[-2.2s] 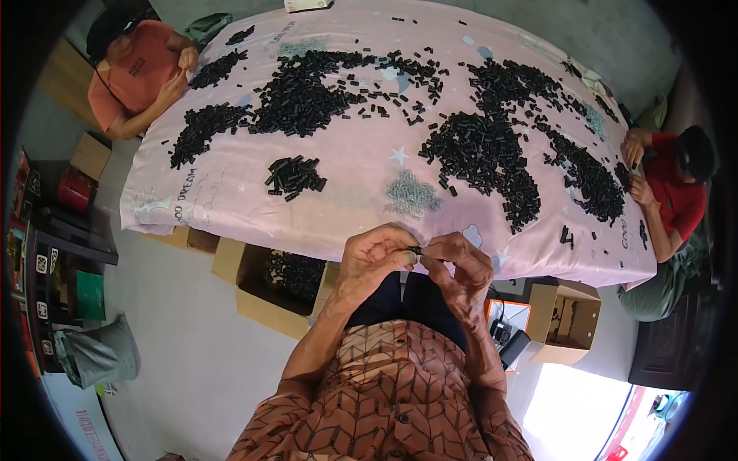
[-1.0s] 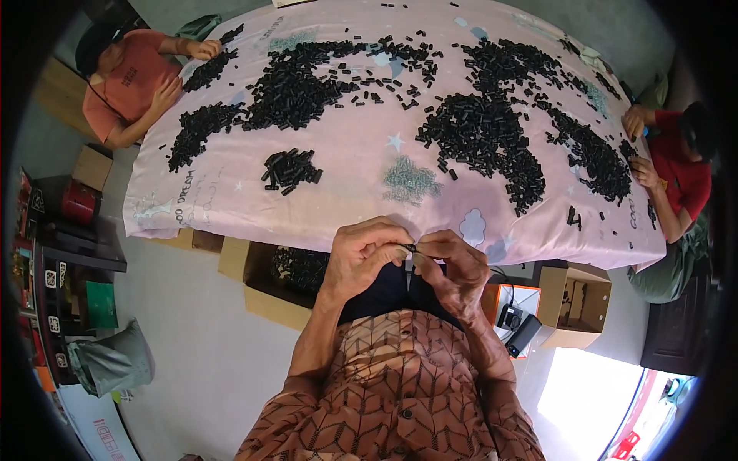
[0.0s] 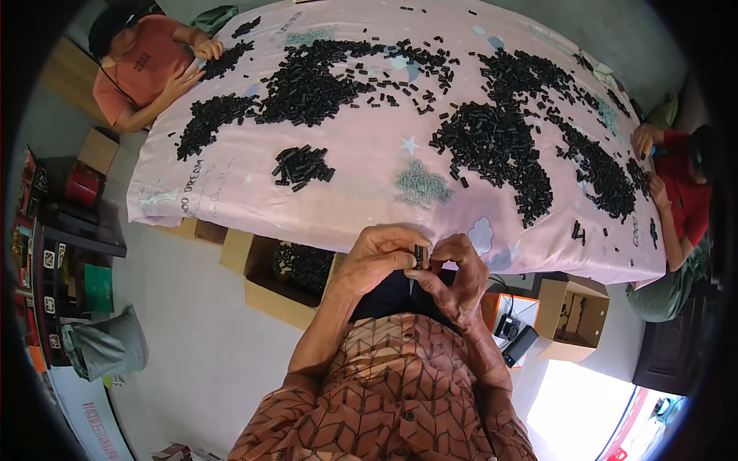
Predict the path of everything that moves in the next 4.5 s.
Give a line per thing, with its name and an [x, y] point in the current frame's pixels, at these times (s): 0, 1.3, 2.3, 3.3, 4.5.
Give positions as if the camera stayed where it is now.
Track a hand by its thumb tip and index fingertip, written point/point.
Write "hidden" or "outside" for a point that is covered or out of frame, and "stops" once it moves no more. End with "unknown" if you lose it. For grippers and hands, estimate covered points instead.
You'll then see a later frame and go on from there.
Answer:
small black plastic clip: [419, 255] [422, 269] [373, 225] hidden hidden
left hand: [413, 262]/[421, 243] [411, 265]/[419, 245] [367, 229]/[371, 210] [376, 176]/[380, 173] [412, 128]/[421, 128]
right hand: [409, 277]/[434, 255] [401, 284]/[423, 254] [425, 258]/[442, 231] [483, 209]/[483, 206] [475, 199]/[477, 193]

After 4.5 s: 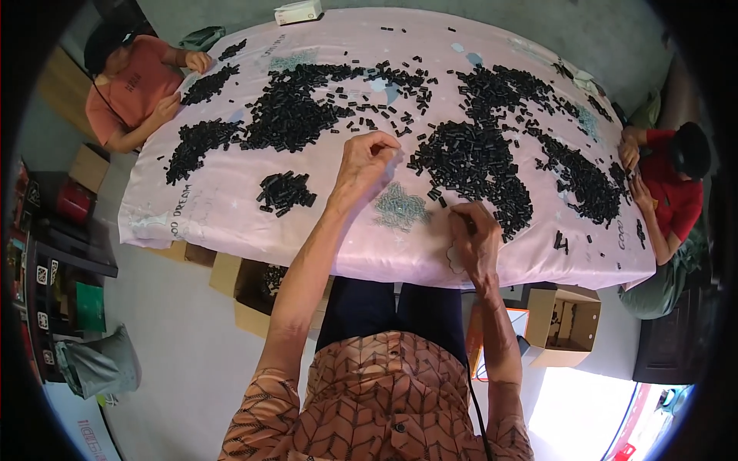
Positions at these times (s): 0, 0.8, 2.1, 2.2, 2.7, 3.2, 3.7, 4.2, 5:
small black plastic clip half: hidden [441, 197] [424, 197] [420, 200] [383, 191] [372, 195] [391, 203] [393, 175] [393, 178]
tiny metal spring: hidden hidden hidden hidden hidden hidden [426, 199] [399, 177] [398, 177]
left hand: [390, 150]/[398, 150] [411, 179]/[417, 177] [416, 211]/[421, 189] [413, 212]/[418, 192] [380, 198]/[379, 184] [364, 196]/[369, 187] [382, 206]/[385, 195] [390, 176]/[395, 169] [390, 182]/[393, 181]
right hand: [454, 217]/[456, 211] [447, 205]/[448, 195] [431, 203]/[426, 195] [427, 206]/[421, 198] [454, 209]/[450, 205] [440, 216]/[438, 207] [433, 205]/[430, 199] [405, 182]/[407, 174] [406, 183]/[403, 177]

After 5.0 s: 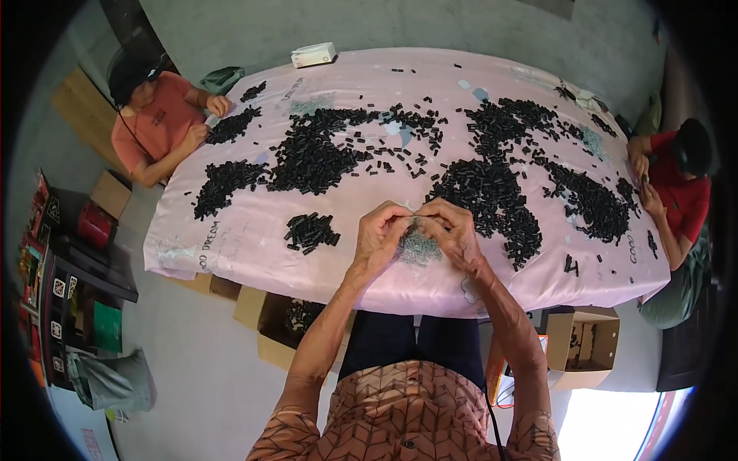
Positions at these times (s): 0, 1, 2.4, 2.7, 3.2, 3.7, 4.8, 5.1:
small black plastic clip half: [411, 218] [414, 219] [418, 218] [415, 218] [411, 220] [409, 217] [396, 210] [400, 212]
left hand: [408, 221]/[410, 220] [411, 223]/[412, 218] [409, 222]/[414, 218] [412, 224]/[414, 221] [410, 226]/[412, 216] [400, 220]/[403, 212] [388, 211]/[393, 205] [392, 214]/[397, 208]
right hand: [422, 222]/[419, 216] [423, 221]/[422, 224] [423, 225]/[421, 222] [425, 224]/[423, 220] [432, 217]/[429, 217] [426, 225]/[422, 219] [487, 202]/[484, 198] [467, 229]/[463, 223]

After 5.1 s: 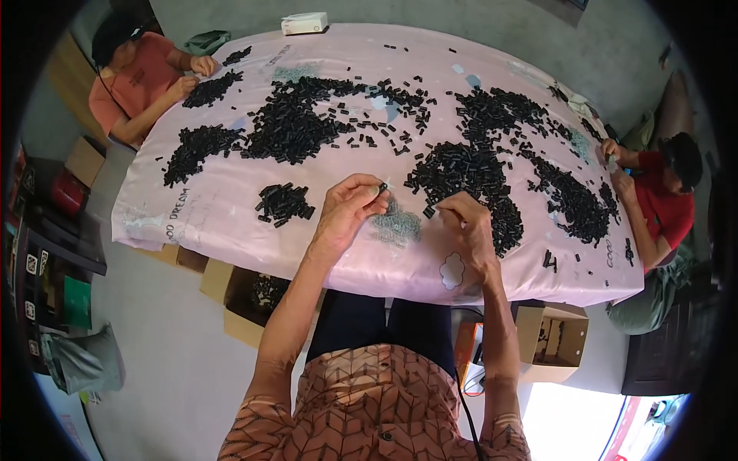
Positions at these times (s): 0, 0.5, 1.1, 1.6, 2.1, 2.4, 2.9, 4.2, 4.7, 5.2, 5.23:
small black plastic clip half: [382, 188] [385, 190] [393, 197] [393, 197] [394, 201] [397, 203] [398, 205] [394, 214] [395, 229] stops
small black plastic clip half: hidden hidden [412, 201] [405, 200] [404, 203] [407, 205] [406, 208] [398, 215] [400, 231] stops
left hand: [374, 190]/[379, 183] [378, 193]/[382, 186] [385, 198]/[392, 191] [388, 204]/[393, 192] [390, 209]/[393, 194] [392, 211]/[396, 197] [393, 213]/[397, 199] [390, 219]/[396, 204] [388, 231]/[393, 207] [389, 221]/[400, 206] [389, 220]/[400, 207]
right hand: [449, 213]/[446, 206] [440, 201]/[436, 201] [420, 205]/[413, 196] [411, 205]/[408, 200] [409, 211]/[408, 202] [409, 215]/[410, 205] [410, 213]/[410, 205] [393, 231]/[403, 207] [387, 245]/[397, 217] stops

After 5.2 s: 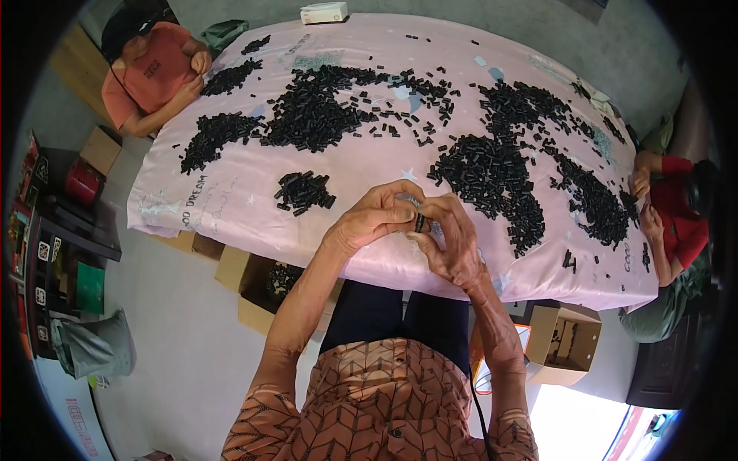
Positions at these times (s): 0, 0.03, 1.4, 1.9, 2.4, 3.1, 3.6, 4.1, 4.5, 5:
small black plastic clip half: [419, 222] [418, 222] [420, 218] [308, 181] [276, 196] hidden hidden hidden hidden hidden
small black plastic clip half: [423, 225] [423, 225] [422, 220] [309, 182] [277, 197] hidden hidden hidden hidden hidden
small black plastic clip half: hidden hidden hidden hidden hidden hidden hidden hidden [429, 168] [398, 196]
left hand: [410, 213]/[421, 198] [410, 212]/[422, 199] [411, 216]/[421, 199] [310, 191]/[306, 178] [271, 199]/[269, 192] [285, 193]/[281, 184] [394, 201]/[398, 196] [390, 196]/[393, 191] [428, 173]/[426, 166] [394, 200]/[402, 192]
right hand: [411, 237]/[422, 212] [411, 238]/[423, 212] [408, 234]/[423, 207] [417, 222]/[432, 205] [432, 214]/[441, 199] [490, 195]/[490, 191] [443, 189]/[437, 184] [441, 189]/[442, 185] [465, 176]/[465, 172] [453, 222]/[450, 214]

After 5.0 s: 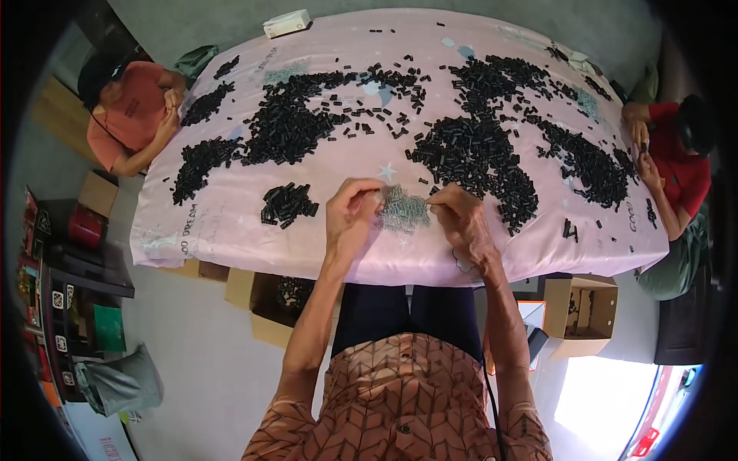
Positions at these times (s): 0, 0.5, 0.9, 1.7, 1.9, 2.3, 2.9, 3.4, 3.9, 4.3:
small black plastic clip half: [378, 192] [367, 205] [367, 206] [377, 214] [389, 213] [400, 197] [392, 202] stops
tiny metal spring: hidden hidden hidden [410, 240] [416, 224] [406, 197] [398, 200] stops
left hand: [376, 198]/[382, 189] [364, 209]/[365, 198] [366, 212]/[365, 200] [375, 216]/[377, 207] [384, 216]/[386, 204] [396, 207]/[399, 194] stops
right hand: [440, 209]/[435, 202] [418, 240]/[417, 235] [424, 244]/[420, 234] [417, 244]/[420, 239] [423, 226]/[425, 220] [409, 202]/[410, 194] [404, 205]/[405, 196] stops

